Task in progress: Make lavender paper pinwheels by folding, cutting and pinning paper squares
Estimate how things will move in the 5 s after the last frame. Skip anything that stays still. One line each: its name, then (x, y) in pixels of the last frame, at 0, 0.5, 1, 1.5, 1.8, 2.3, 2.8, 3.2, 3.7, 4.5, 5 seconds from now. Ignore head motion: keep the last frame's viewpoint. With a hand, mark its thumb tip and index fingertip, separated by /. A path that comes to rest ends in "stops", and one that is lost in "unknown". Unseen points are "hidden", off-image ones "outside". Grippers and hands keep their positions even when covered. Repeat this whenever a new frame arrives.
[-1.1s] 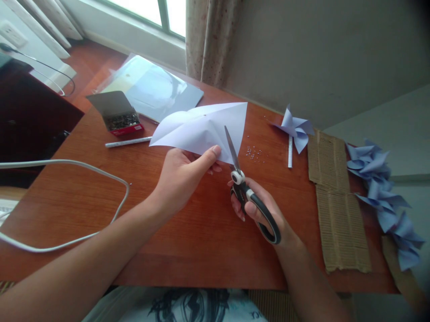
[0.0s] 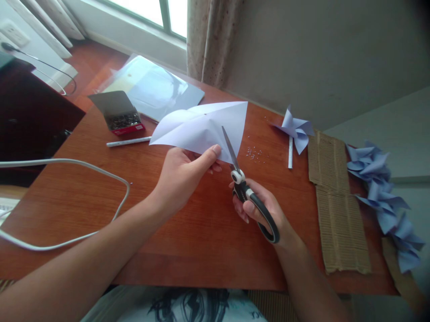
creased lavender paper square: (205, 125) (205, 126) (205, 125) (205, 125) (205, 125) (205, 125) (206, 124) (204, 125) (213, 135) stops
left hand: (221, 150)/(220, 163) (221, 150)/(220, 162) (221, 150)/(221, 160) (220, 150)/(220, 160) (221, 150)/(221, 162) (222, 149)/(219, 162) (220, 149)/(219, 163) (220, 149)/(218, 164) (230, 159)/(227, 170) (232, 162)/(231, 173) (232, 161)/(230, 174)
right hand: (243, 203)/(231, 187) (242, 204)/(231, 188) (241, 206)/(232, 190) (236, 207)/(232, 190) (236, 208)/(231, 189) (234, 207)/(231, 188) (233, 208)/(231, 191) (236, 208)/(233, 192) (241, 202)/(232, 189) stops

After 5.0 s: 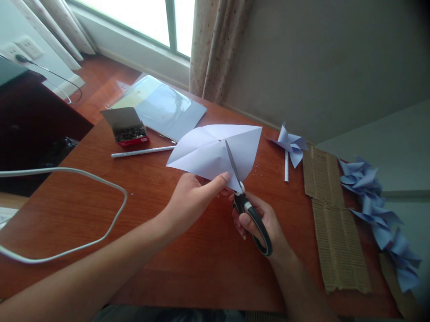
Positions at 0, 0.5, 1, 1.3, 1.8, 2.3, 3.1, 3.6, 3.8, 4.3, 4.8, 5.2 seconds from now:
creased lavender paper square: (216, 148) (216, 148) (216, 147) (216, 147) (216, 145) (214, 147) (260, 192) (254, 175) (252, 169) (228, 154) (179, 113) (194, 125)
black and white scissors: (243, 196) (243, 195) (243, 194) (243, 194) (243, 194) (243, 194) (291, 169) (307, 173) (305, 176) (283, 181) (243, 196) (243, 198)
left hand: (233, 175)/(231, 187) (233, 175)/(230, 189) (232, 175)/(230, 188) (232, 175)/(231, 188) (232, 175)/(229, 188) (230, 173)/(227, 186) (245, 221)/(249, 217) (220, 156)/(241, 178) (237, 188)/(253, 182) (235, 174)/(229, 174) (201, 139)/(197, 141) (210, 151)/(208, 159)
right hand: (239, 215)/(231, 201) (237, 216)/(232, 201) (234, 220)/(232, 201) (234, 220)/(232, 199) (233, 219)/(232, 200) (238, 218)/(232, 199) (306, 179)/(277, 185) (281, 186)/(284, 175) (277, 185)/(283, 179) (262, 192)/(265, 185) (244, 223)/(233, 203) (245, 226)/(232, 207)

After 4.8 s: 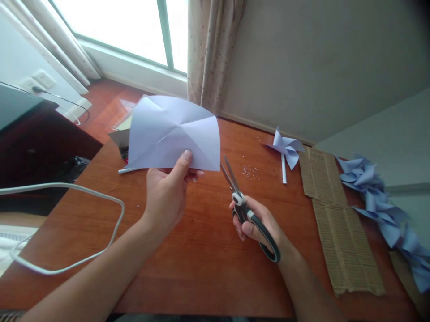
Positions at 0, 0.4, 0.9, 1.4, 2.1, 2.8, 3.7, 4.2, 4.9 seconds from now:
creased lavender paper square: (176, 132) (190, 141) (192, 152) (194, 151) (194, 150) (193, 150) stops
left hand: (196, 153)/(193, 154) (206, 162)/(205, 169) (210, 166)/(208, 178) stops
right hand: (242, 226)/(232, 209) (242, 230)/(231, 213) (241, 232)/(231, 213) (243, 232)/(233, 214) (241, 231)/(232, 214) (238, 232)/(233, 214) (234, 230)/(233, 216) stops

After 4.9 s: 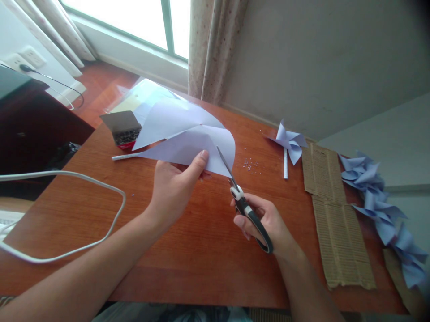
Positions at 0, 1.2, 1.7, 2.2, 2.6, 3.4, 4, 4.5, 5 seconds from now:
creased lavender paper square: (191, 133) (204, 143) (204, 146) (200, 141) (207, 140) (212, 148) (210, 149) stops
left hand: (210, 153)/(204, 169) (221, 164)/(216, 176) (223, 166)/(217, 178) (220, 163)/(213, 170) (225, 167)/(217, 179) (224, 171)/(219, 184) stops
right hand: (230, 223)/(232, 209) (240, 217)/(231, 204) (242, 217)/(231, 204) (251, 221)/(231, 209) (251, 219)/(233, 210) (249, 216)/(232, 208) (241, 215)/(231, 204) (239, 214)/(232, 204) (237, 214)/(232, 205)

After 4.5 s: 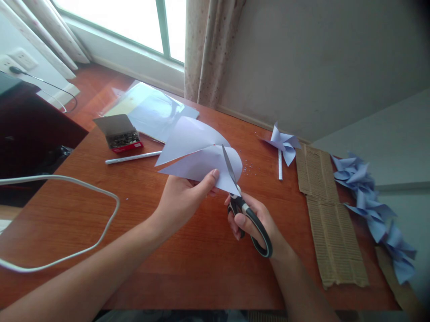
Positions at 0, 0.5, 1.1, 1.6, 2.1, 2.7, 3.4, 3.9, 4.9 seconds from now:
creased lavender paper square: (204, 151) (203, 150) (203, 149) (203, 149) (203, 147) (203, 147) (222, 169) (234, 185) (251, 165)
black and white scissors: (239, 199) (239, 198) (238, 198) (239, 198) (239, 198) (239, 198) (240, 194) (283, 171) (295, 170)
right hand: (234, 216)/(227, 206) (232, 216)/(227, 207) (230, 216)/(227, 207) (229, 216)/(227, 207) (226, 219)/(228, 209) (226, 221)/(227, 209) (239, 220)/(231, 202) (268, 189)/(265, 175) (270, 181)/(268, 172)

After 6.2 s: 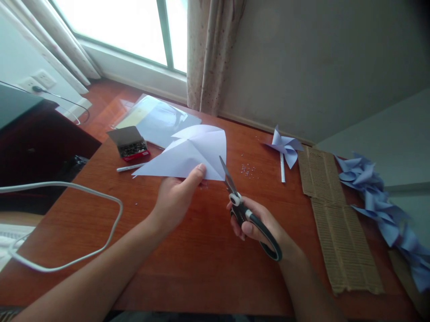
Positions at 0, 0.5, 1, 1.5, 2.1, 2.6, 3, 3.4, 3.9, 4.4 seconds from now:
creased lavender paper square: (189, 152) (196, 153) (197, 153) (197, 153) (197, 152) (197, 153) (196, 153) (199, 150) (203, 149) (203, 149)
left hand: (204, 166)/(202, 182) (208, 169)/(203, 180) (209, 171)/(204, 182) (209, 171)/(204, 184) (209, 171)/(204, 183) (209, 171)/(205, 184) (208, 171)/(204, 185) (214, 169)/(210, 181) (218, 172)/(216, 184) (217, 172)/(215, 185)
right hand: (241, 227)/(229, 210) (242, 229)/(230, 215) (240, 231)/(229, 214) (239, 231)/(229, 214) (239, 232)/(229, 214) (237, 232)/(230, 215) (235, 232)/(231, 215) (234, 227)/(231, 213) (232, 225)/(230, 210) (230, 225)/(230, 210)

